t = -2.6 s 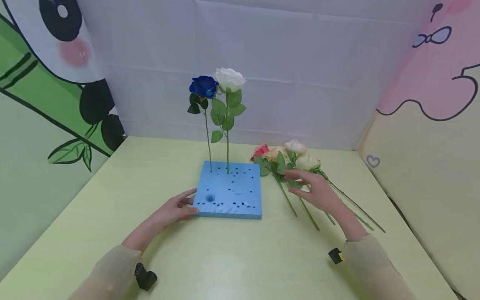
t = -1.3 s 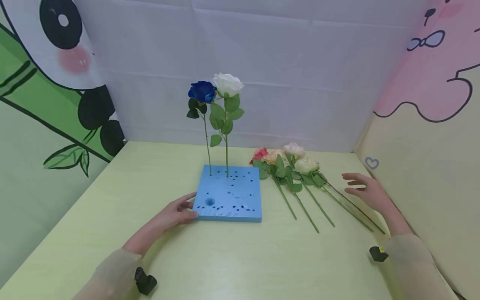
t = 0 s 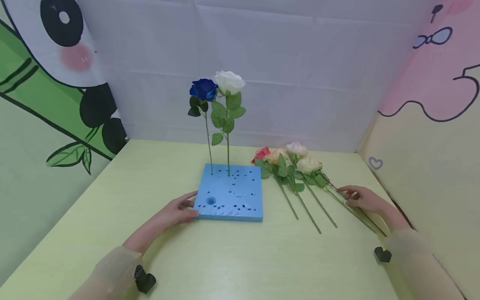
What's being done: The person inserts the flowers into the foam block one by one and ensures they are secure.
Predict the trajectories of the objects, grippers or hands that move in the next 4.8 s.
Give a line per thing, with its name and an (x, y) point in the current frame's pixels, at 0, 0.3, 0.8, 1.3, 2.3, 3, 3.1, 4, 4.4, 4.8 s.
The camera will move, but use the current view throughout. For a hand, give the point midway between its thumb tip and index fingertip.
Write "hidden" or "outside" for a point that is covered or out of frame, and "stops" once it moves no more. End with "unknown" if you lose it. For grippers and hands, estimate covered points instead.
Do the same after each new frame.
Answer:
small peach rose with dark stem: (337, 189) (337, 189) (336, 188) (338, 179) (327, 153) (305, 128) (302, 125) (274, 121) (265, 125) (261, 125)
right hand: (333, 196) (333, 195) (332, 194) (335, 185) (320, 162) (296, 143) (292, 140) (263, 136) (254, 138) (250, 138)

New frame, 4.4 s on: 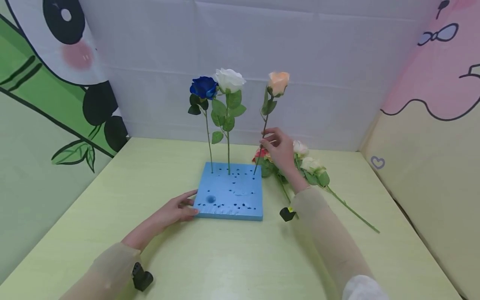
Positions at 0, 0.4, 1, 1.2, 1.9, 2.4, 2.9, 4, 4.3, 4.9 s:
small peach rose with dark stem: (265, 123) (262, 123) (255, 123) (254, 123) (249, 124) (246, 126) (243, 129) stops
right hand: (255, 136) (251, 136) (245, 136) (244, 136) (239, 137) (237, 141) (234, 145) (233, 149) stops

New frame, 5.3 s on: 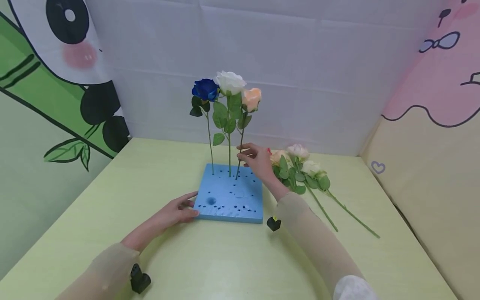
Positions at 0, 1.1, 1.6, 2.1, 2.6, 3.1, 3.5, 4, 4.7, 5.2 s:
right hand: (231, 152) (231, 151) (232, 150) (233, 151) (241, 154) (252, 161) (260, 167) (278, 175) (321, 180) (328, 194)

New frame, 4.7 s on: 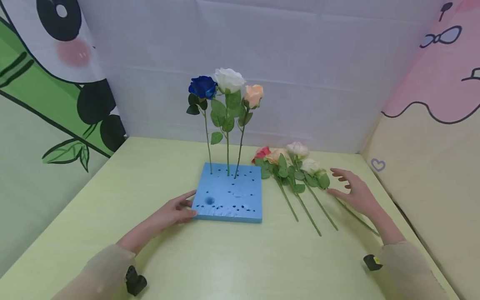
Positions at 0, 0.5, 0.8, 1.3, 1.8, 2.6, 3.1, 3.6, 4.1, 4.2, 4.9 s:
cream rose with green stem: (332, 195) (332, 195) (332, 195) (332, 195) (332, 195) (332, 195) (331, 195) (335, 184) (323, 159) (318, 154) (285, 138)
right hand: (322, 179) (329, 193) (329, 194) (324, 197) (324, 197) (322, 197) (322, 195) (326, 184) (315, 160) (310, 157) (276, 141)

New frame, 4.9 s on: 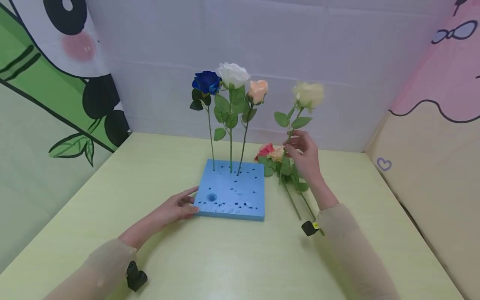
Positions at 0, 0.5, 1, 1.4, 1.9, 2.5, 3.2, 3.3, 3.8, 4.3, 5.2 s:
cream rose with green stem: (289, 135) (281, 132) (273, 129) (270, 129) (268, 131) (267, 133) stops
right hand: (280, 139) (271, 137) (262, 135) (260, 136) (257, 138) (256, 141) (253, 145) stops

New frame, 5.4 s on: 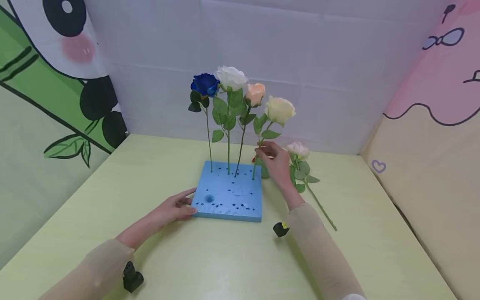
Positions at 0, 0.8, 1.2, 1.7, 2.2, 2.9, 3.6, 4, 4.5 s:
right hand: (251, 148) (250, 149) (251, 149) (259, 151) (273, 150) (294, 158) (295, 172) (290, 173) (295, 177)

